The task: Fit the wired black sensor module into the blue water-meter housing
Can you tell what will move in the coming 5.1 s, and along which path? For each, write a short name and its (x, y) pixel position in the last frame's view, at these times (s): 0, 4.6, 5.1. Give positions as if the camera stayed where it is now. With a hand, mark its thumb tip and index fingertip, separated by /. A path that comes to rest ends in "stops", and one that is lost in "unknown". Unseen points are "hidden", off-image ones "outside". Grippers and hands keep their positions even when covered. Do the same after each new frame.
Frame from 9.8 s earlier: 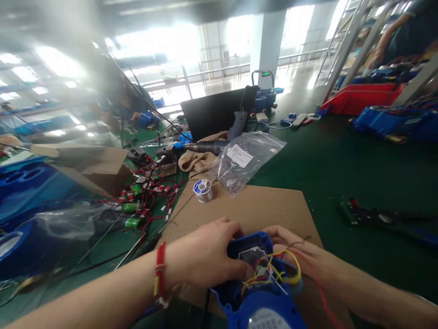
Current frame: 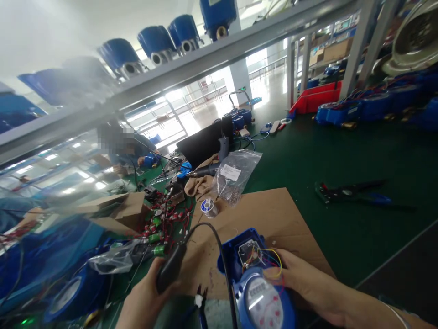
blue water-meter housing: (255, 283) outside outside
black corded electric screwdriver: (171, 267) (165, 302) (165, 302)
left hand: (174, 275)/(168, 263) outside outside

